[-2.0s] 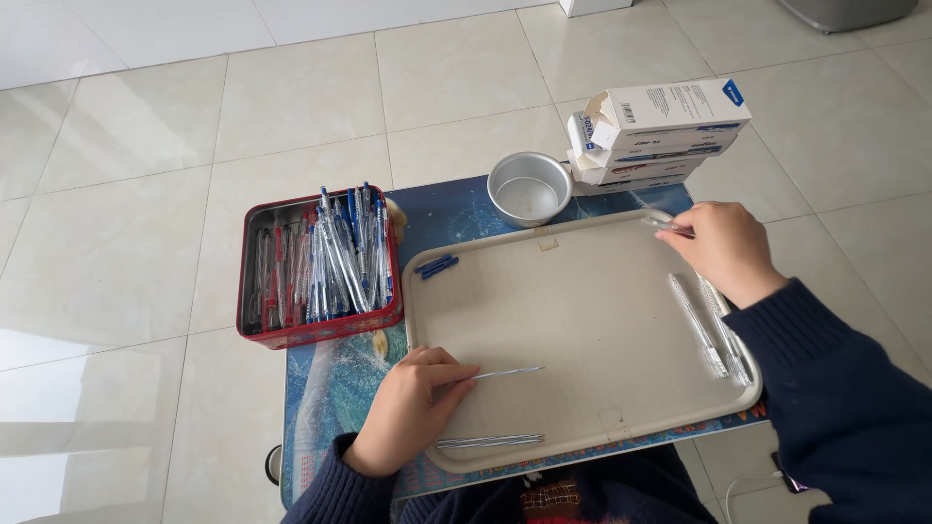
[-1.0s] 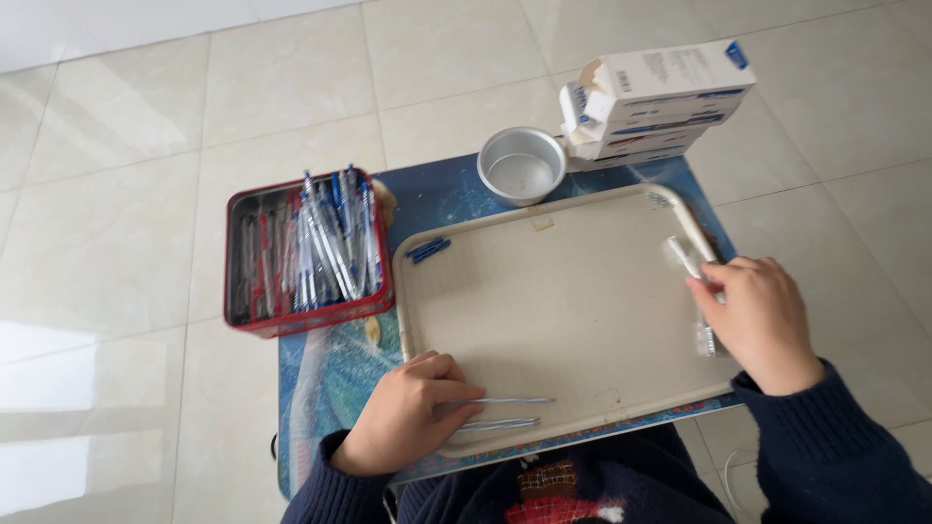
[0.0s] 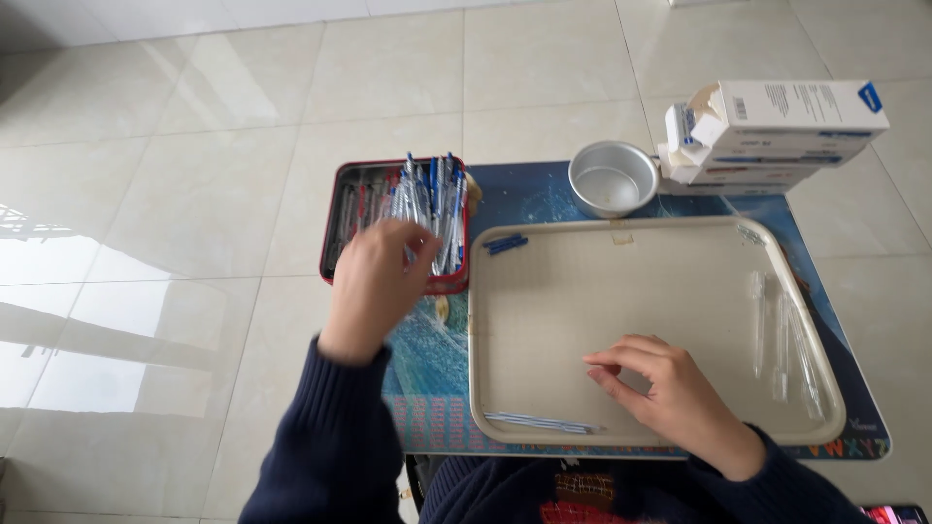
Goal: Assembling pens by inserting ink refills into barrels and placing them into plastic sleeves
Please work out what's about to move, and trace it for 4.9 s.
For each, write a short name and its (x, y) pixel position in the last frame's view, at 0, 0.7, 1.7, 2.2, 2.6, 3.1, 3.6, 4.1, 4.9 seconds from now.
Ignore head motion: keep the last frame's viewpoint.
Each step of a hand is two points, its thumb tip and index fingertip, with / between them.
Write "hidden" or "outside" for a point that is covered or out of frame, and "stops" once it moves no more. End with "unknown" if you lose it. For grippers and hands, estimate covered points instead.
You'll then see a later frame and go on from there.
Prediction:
clear pen barrel: hidden (407, 202) (593, 328) (593, 323) (596, 324) (602, 332) (634, 342) (651, 384) (766, 218)
blue pen clicker: hidden hidden (558, 316) (532, 305) (509, 268) (516, 244) stops
thin ink refill: hidden hidden hidden hidden hidden hidden (574, 357) (560, 368) (543, 359)
left hand: (430, 244)/(427, 248) (448, 234)/(444, 241) (544, 324)/(554, 292) (514, 301)/(515, 306) (490, 290)/(493, 274) (523, 292)/(533, 280) (536, 368)/(549, 371) (534, 376)/(547, 372) (516, 364)/(523, 359)
right hand: (591, 381)/(585, 366) (605, 356)/(603, 356) (587, 344)/(582, 319) (587, 340)/(583, 316) (584, 338)/(584, 316) (604, 342)/(591, 330) (649, 357)/(626, 346) (606, 392)/(597, 342) (726, 236)/(734, 235)

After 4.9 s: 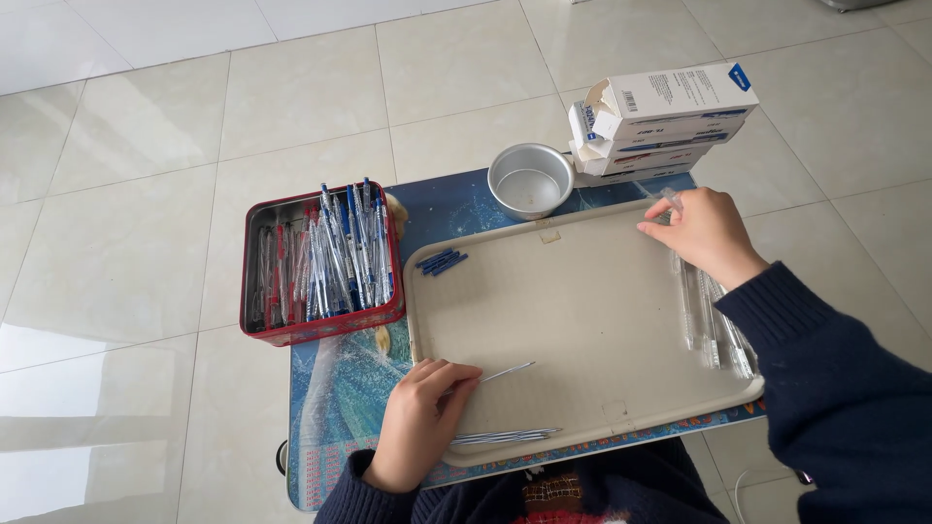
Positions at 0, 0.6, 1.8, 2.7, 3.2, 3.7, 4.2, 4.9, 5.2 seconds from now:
clear pen barrel: (676, 208) (710, 287) hidden hidden hidden hidden hidden hidden hidden
thin ink refill: (495, 376) (499, 377) (497, 433) (497, 433) hidden hidden hidden hidden hidden
clear pen barrel: hidden hidden hidden (358, 234) (542, 355) (560, 347) (555, 348) (554, 341) (555, 340)
blue pen clicker: hidden hidden hidden hidden hidden (524, 354) (522, 353) (503, 347) (490, 347)
left hand: (470, 385)/(476, 379) (475, 389)/(481, 380) (465, 420)/(467, 415) (352, 262)/(349, 278) (512, 377)/(518, 354) (504, 368)/(506, 356) (504, 364)/(503, 356) (481, 357)/(480, 355) (465, 348)/(471, 344)
right hand: (645, 229)/(652, 227) (694, 278)/(707, 291) (645, 346)/(647, 318) (554, 346)/(552, 325) (541, 363)/(530, 347) (554, 358)/(548, 341) (552, 360)/(542, 344) (556, 349)/(549, 334) (555, 348)/(551, 335)

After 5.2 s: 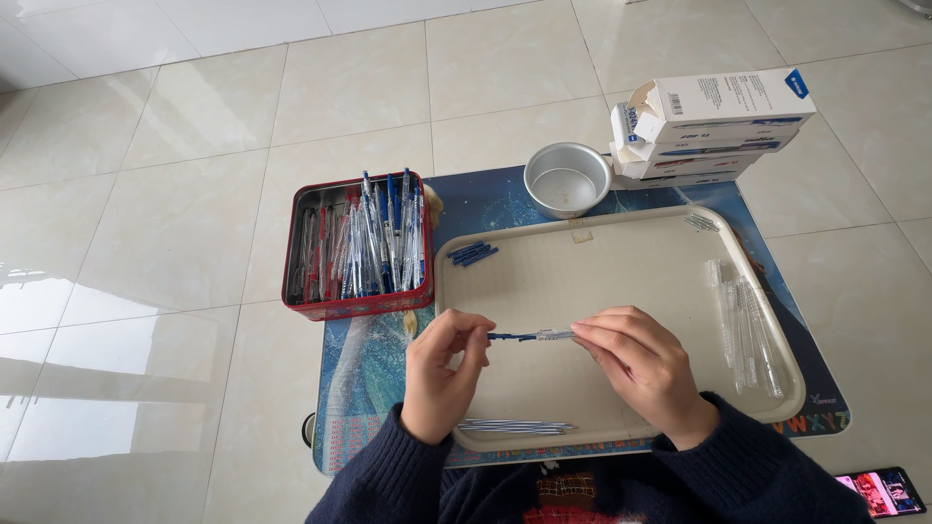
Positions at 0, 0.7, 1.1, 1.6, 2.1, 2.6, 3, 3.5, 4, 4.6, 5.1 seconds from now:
clear pen barrel: (577, 333) (577, 328) (578, 335) (599, 338) (583, 385) (732, 219) (732, 218) (695, 299) (694, 311) (692, 322) (692, 322)
blue pen clicker: (510, 336) (490, 290) (480, 261) stops
thin ink refill: hidden hidden hidden (520, 363) (516, 376) (510, 361) (516, 369) (519, 375) (521, 413) stops
left hand: (485, 334)/(491, 331) (475, 314)/(482, 300) (515, 328)/(531, 310) (496, 384)/(507, 378) (503, 394)/(519, 377) (499, 380)/(505, 372) (499, 381)/(505, 376) (502, 386)/(505, 380) (499, 419)/(508, 413) (401, 277)/(390, 260) (373, 261)/(358, 275)
right hand: (576, 342)/(572, 328) (578, 341)/(572, 323) (570, 361)/(554, 347) (613, 365)/(584, 348) (564, 393)/(543, 362) (718, 237)/(714, 232) (704, 233)/(720, 223) (695, 312)/(698, 288) (697, 317)/(708, 290) (597, 336)/(600, 293) (587, 335)/(581, 306)

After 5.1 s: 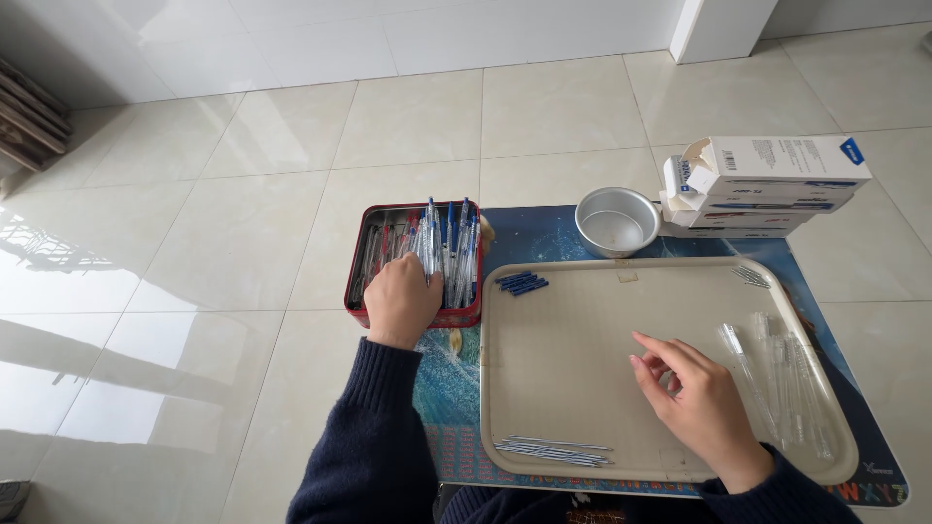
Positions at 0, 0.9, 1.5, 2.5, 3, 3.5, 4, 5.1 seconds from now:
clear pen barrel: (424, 250) (620, 372) (617, 371) (621, 357) (673, 336) (603, 361) (749, 261) (746, 381)
blue pen clicker: hidden (581, 372) (571, 369) (525, 292) stops
thin ink refill: hidden hidden hidden (583, 361) (571, 403) (570, 412) (563, 431) (558, 432)
left hand: (431, 274)/(414, 285) (565, 386)/(570, 369) (557, 368)/(552, 373) (560, 356)/(562, 336) (551, 403)/(550, 387) (545, 415)/(548, 411) (551, 429)/(543, 429) (514, 373)/(512, 369)
right hand: (637, 369)/(633, 339) (621, 379)/(610, 359) (617, 379)/(609, 357) (631, 368)/(613, 348) (690, 344)/(664, 328) (594, 365)/(595, 358) (712, 292)/(718, 291) (742, 362)/(760, 331)

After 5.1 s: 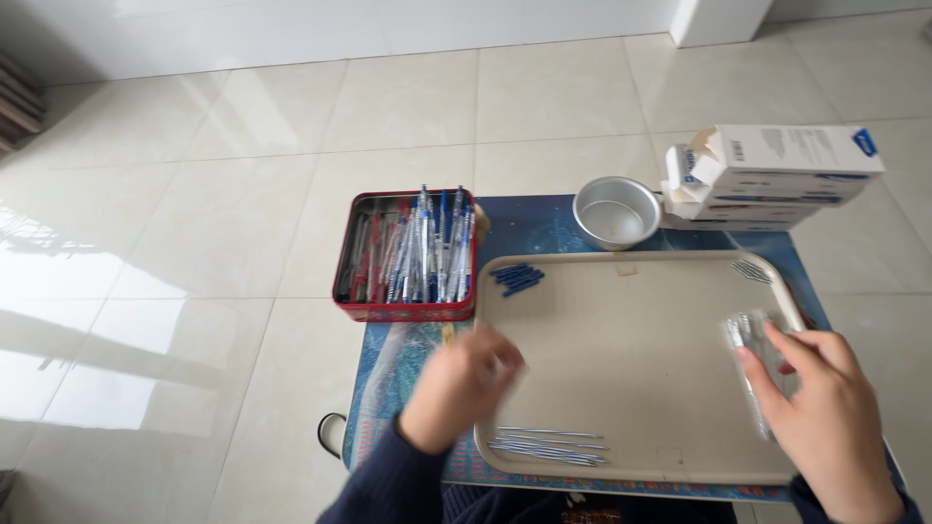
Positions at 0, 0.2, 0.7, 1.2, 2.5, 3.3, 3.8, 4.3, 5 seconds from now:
clear pen barrel: hidden (419, 235) (443, 224) (619, 382) (620, 357) (638, 370) (656, 390) (761, 311) (847, 295)
blue pen clicker: hidden hidden hidden (591, 385) (512, 313) (504, 294) stops
thin ink refill: hidden hidden hidden hidden hidden (590, 377) (570, 383) (561, 384) (560, 392)
left hand: (515, 371)/(513, 367) (439, 266)/(423, 265) (444, 267)/(437, 273) (588, 395)/(583, 372) (499, 336)/(495, 329) (563, 395)/(573, 380) (557, 389)/(566, 377) (548, 386)/(550, 384) (547, 397)/(553, 395)
right hand: (748, 362)/(768, 332) (662, 376)/(667, 342) (632, 371)/(630, 351) (608, 395)/(592, 362) (641, 379)/(628, 347) (635, 376)/(613, 365) (641, 396)/(633, 353) (736, 318)/(762, 345) (841, 318)/(847, 307)

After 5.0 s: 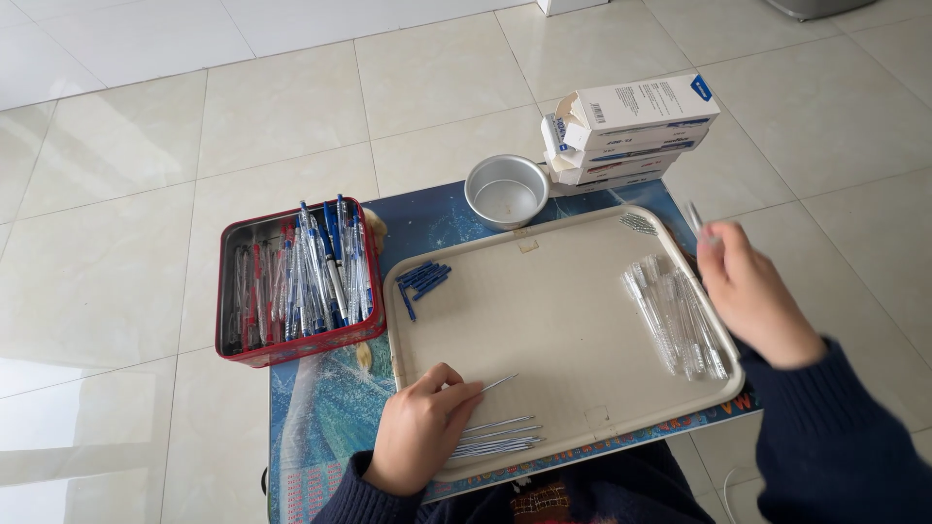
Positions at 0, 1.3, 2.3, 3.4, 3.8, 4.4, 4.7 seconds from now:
thin ink refill: (482, 389) (480, 423) stops
clear pen barrel: hidden hidden (516, 334) (526, 324) stops
blue pen clicker: hidden hidden (475, 338) (494, 328) (489, 328) (422, 301) (445, 301)
left hand: (470, 397)/(476, 393) (375, 261)/(346, 270) (507, 346)/(493, 315) (475, 332)/(475, 330) (470, 326)/(471, 334) (419, 311)/(423, 313) (424, 318)/(433, 317)
right hand: (701, 254)/(704, 243) (537, 333)/(544, 296) (524, 334)/(511, 328) (533, 325)/(516, 320) (536, 324)/(520, 321) (541, 317)/(527, 308) (540, 316)/(520, 316)

